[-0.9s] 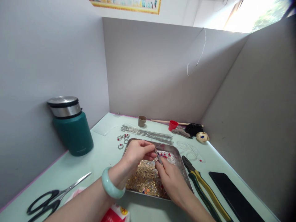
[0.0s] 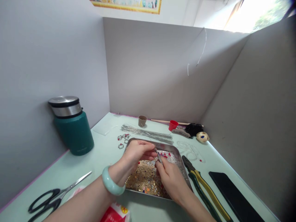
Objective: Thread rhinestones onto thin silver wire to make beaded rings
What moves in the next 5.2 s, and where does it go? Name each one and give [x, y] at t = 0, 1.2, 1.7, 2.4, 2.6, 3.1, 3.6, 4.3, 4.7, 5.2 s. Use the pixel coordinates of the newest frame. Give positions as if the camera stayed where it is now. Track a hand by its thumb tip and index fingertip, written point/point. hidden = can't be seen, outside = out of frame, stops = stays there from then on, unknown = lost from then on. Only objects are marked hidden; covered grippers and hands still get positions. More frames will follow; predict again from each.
small black-handled pliers: [160, 160] [160, 160] [159, 168] [165, 181] stops
thin silver wire with rhinestones: [155, 149] [155, 152] [152, 147] [162, 153] [161, 155] [161, 154] [161, 154] [170, 149] [162, 152] [161, 154]
left hand: [156, 146]/[156, 147] [156, 148]/[155, 149] [152, 144]/[151, 146] [165, 156]/[165, 164] [166, 164]/[164, 167] [162, 154]/[161, 156] [164, 157]/[164, 162] [148, 132]/[155, 146] [155, 160]/[155, 154] [162, 153]/[159, 157]
right hand: [158, 161]/[156, 167] [159, 163]/[159, 167] [161, 170]/[162, 169] [163, 153]/[161, 154] [163, 153]/[161, 154] [164, 154]/[163, 159] [164, 154]/[163, 156] [171, 149]/[170, 150] [167, 151]/[165, 153] [163, 153]/[162, 155]

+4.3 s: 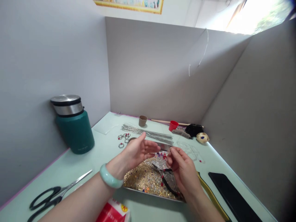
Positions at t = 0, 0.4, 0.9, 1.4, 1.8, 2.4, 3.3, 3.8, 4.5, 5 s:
thin silver wire with rhinestones: [170, 149] [162, 152] stops
left hand: [148, 132]/[155, 146] [155, 160]/[155, 153] [163, 153]/[159, 157] [161, 156]/[157, 152] [157, 157]/[159, 156] [158, 157]/[159, 155] [159, 158]/[159, 156] [161, 160]/[160, 158] [162, 155]/[160, 156] [165, 153]/[163, 160]
right hand: [171, 149]/[170, 150] [167, 151]/[165, 153] [163, 153]/[162, 155] [166, 152]/[162, 154] [163, 154]/[160, 154] [163, 154]/[160, 154] [163, 155]/[160, 156] [160, 156]/[160, 157] [162, 157]/[161, 156] [163, 153]/[163, 156]

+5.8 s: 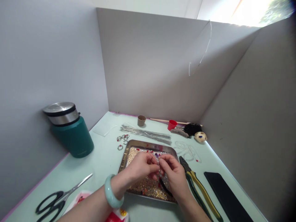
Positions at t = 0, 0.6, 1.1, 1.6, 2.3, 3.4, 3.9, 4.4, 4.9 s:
small black-handled pliers: [162, 184] [162, 184] [162, 184] [162, 184] [162, 184] [162, 184] [162, 184] [162, 184] [162, 175]
thin silver wire with rhinestones: [159, 162] [158, 163] [159, 161] [159, 160] [159, 165] [159, 167] [159, 167] [157, 163] [152, 155]
left hand: [161, 168]/[159, 168] [160, 167]/[159, 166] [161, 162]/[158, 162] [160, 160]/[158, 161] [161, 168]/[158, 169] [160, 170]/[157, 168] [160, 169]/[159, 167] [157, 161]/[155, 158] [152, 152]/[149, 152]
right hand: [160, 159]/[160, 160] [159, 159]/[159, 160] [162, 159]/[159, 160] [161, 160]/[160, 159] [160, 163]/[160, 160] [162, 162]/[159, 163] [162, 162]/[161, 164] [161, 161]/[159, 161] [164, 178]/[161, 176]

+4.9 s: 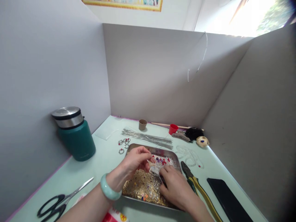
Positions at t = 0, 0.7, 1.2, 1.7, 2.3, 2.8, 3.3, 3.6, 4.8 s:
small black-handled pliers: [163, 180] [181, 164] [163, 164] [161, 165] stops
left hand: [153, 156]/[150, 155] [152, 154]/[150, 154] [154, 156]/[151, 156] [156, 159]/[152, 158] [155, 159]/[153, 158] [155, 158]/[154, 160] [153, 159]/[153, 162] [154, 158]/[152, 162] [155, 156]/[154, 159]
right hand: [165, 183]/[162, 181] [181, 158]/[175, 151] [164, 168]/[156, 159] [163, 168]/[157, 161] [164, 169]/[157, 160] [163, 168]/[158, 157] [163, 168]/[158, 158] [163, 168]/[158, 159] [161, 169]/[154, 159]

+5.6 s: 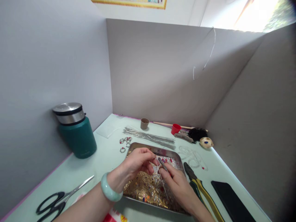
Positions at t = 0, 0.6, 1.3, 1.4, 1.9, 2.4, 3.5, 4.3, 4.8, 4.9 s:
small black-handled pliers: [164, 166] [178, 166] [176, 168] [174, 167] [167, 168] stops
thin silver wire with rhinestones: [156, 162] [162, 166] [161, 167] [160, 166] [158, 161] stops
left hand: [156, 157]/[154, 158] [161, 166]/[159, 166] [161, 169]/[159, 169] [160, 166]/[159, 166] [157, 162]/[156, 162] [158, 165]/[156, 165] [154, 163]/[154, 164] stops
right hand: [161, 169]/[161, 177] [168, 163]/[167, 168] [165, 168]/[165, 170] [167, 168]/[163, 169] [167, 171]/[164, 173] [168, 170]/[166, 170] stops

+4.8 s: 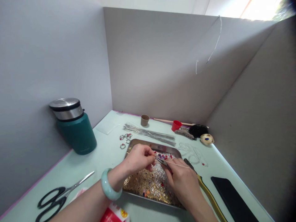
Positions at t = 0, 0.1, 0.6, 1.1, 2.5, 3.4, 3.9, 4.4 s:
small black-handled pliers: [166, 164] [166, 164] [166, 164] [166, 164] [163, 171] hidden hidden hidden
thin silver wire with rhinestones: [156, 158] [156, 158] [156, 157] [156, 157] [150, 148] [163, 162] stops
left hand: [154, 160]/[155, 160] [155, 159]/[155, 160] [155, 160]/[155, 160] [156, 158]/[156, 159] [149, 148]/[149, 149] [162, 165]/[160, 163] [162, 163]/[159, 162] [165, 163]/[162, 165]
right hand: [166, 165]/[166, 167] [167, 166]/[166, 166] [167, 168]/[166, 167] [167, 167]/[165, 167] [164, 172]/[163, 167] unknown

